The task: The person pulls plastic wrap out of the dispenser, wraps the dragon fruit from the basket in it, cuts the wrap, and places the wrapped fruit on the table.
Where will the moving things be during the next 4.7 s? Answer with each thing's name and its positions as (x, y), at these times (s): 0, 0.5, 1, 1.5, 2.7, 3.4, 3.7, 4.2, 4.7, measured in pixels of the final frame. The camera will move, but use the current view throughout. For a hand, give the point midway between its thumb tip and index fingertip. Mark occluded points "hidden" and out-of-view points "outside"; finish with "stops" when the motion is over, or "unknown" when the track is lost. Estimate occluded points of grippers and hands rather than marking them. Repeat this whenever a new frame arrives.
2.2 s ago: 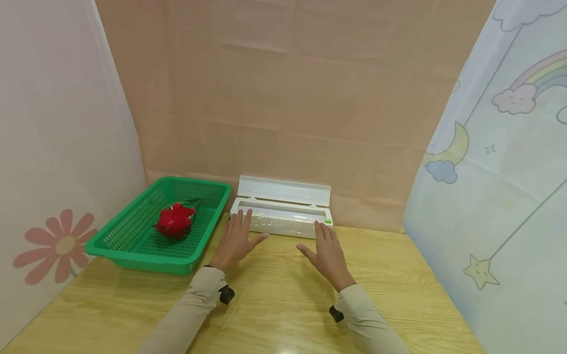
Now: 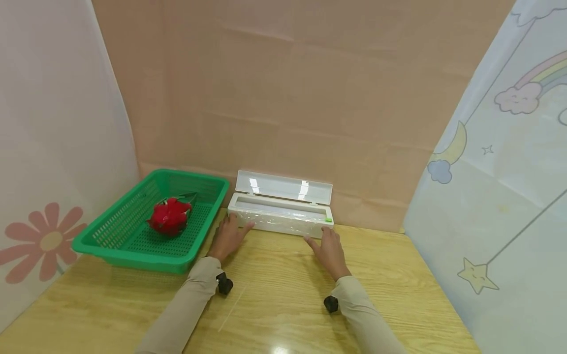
right hand: (318, 236) (323, 236) (323, 235) (323, 235) (327, 238) (327, 239) (327, 241) stops

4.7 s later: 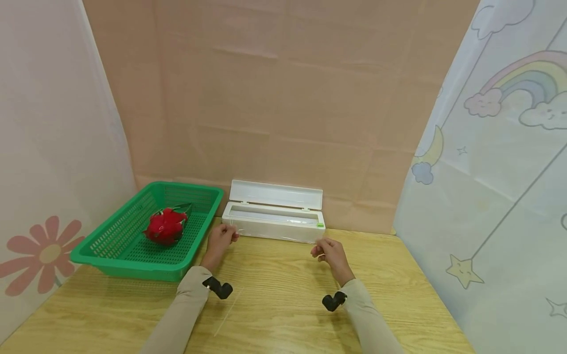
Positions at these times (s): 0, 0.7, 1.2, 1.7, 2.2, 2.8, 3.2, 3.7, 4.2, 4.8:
left hand: (238, 232) (237, 230) (237, 226) (236, 226) (236, 224) stops
right hand: (320, 247) (322, 245) (324, 242) (326, 241) (327, 241) (329, 241) (330, 241) (331, 242) stops

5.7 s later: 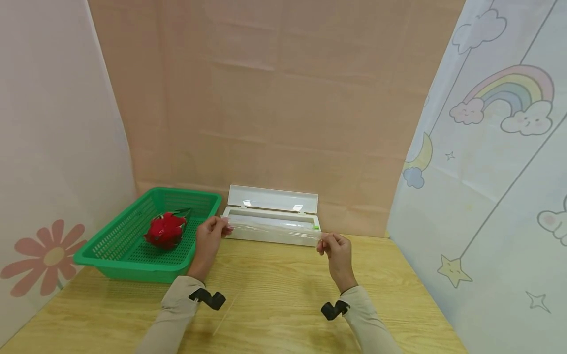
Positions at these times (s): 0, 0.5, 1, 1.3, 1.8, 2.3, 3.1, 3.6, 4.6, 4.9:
clear plastic wrap sheet: (272, 227) (271, 227) (271, 227) (271, 227) (271, 227) (270, 229) (270, 231) (270, 232) (270, 239) (270, 240)
left hand: (229, 223) (227, 224) (227, 225) (226, 225) (225, 227) (224, 228) (222, 234) (221, 235) (219, 247) (218, 250)
right hand: (330, 243) (330, 243) (331, 243) (331, 243) (331, 244) (332, 246) (334, 251) (336, 253) (338, 263) (338, 266)

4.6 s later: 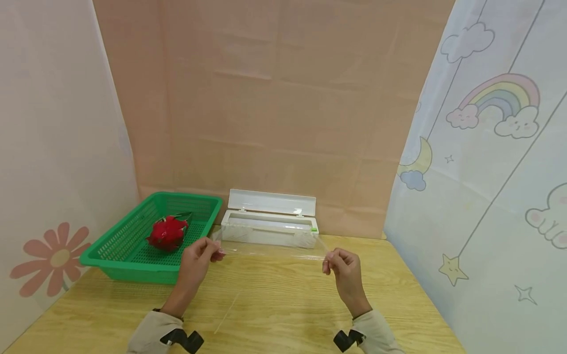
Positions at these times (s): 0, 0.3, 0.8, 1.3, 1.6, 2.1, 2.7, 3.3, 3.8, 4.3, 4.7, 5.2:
clear plastic wrap sheet: (270, 240) (270, 242) (270, 246) (268, 253) (268, 259) (267, 268) (266, 272) stops
left hand: (220, 249) (219, 251) (218, 259) (216, 276) (215, 288) (215, 310) (212, 319) (213, 319) (213, 321) (212, 320) (215, 309) (217, 279)
right hand: (336, 264) (336, 267) (334, 277) (332, 293) (330, 307) (326, 325) (321, 335) (320, 335) (326, 342) (316, 326) (307, 308) (298, 294)

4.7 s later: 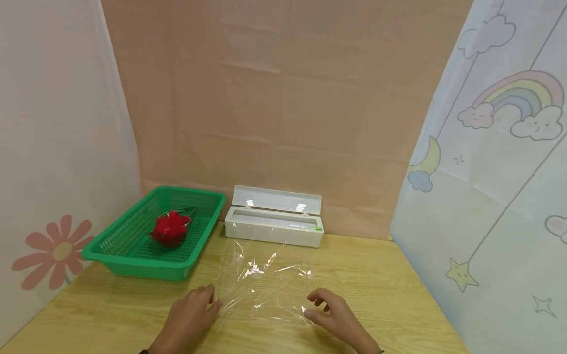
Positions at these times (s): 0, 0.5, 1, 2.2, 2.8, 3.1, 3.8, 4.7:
left hand: (218, 308) (220, 278) (215, 258) (203, 235) (196, 227) (192, 222) (187, 216) (186, 215)
right hand: (311, 310) (303, 296) (297, 290) (285, 279) (281, 274) (279, 273) (277, 270) (273, 264)

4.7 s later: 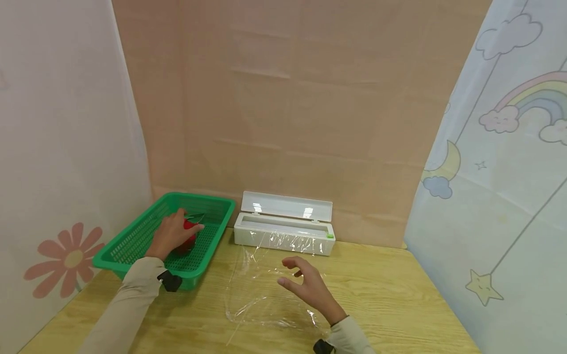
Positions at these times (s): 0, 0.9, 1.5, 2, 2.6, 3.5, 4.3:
red dragon fruit: (180, 235) (180, 235) (180, 235) (180, 235) (181, 234) (187, 224) (195, 222)
left hand: (196, 222) (192, 212) (187, 222) (185, 231) (188, 229) (196, 217) (203, 212)
right hand: (284, 273) (279, 268) (277, 266) (273, 265) (270, 263) (268, 263) (265, 259)

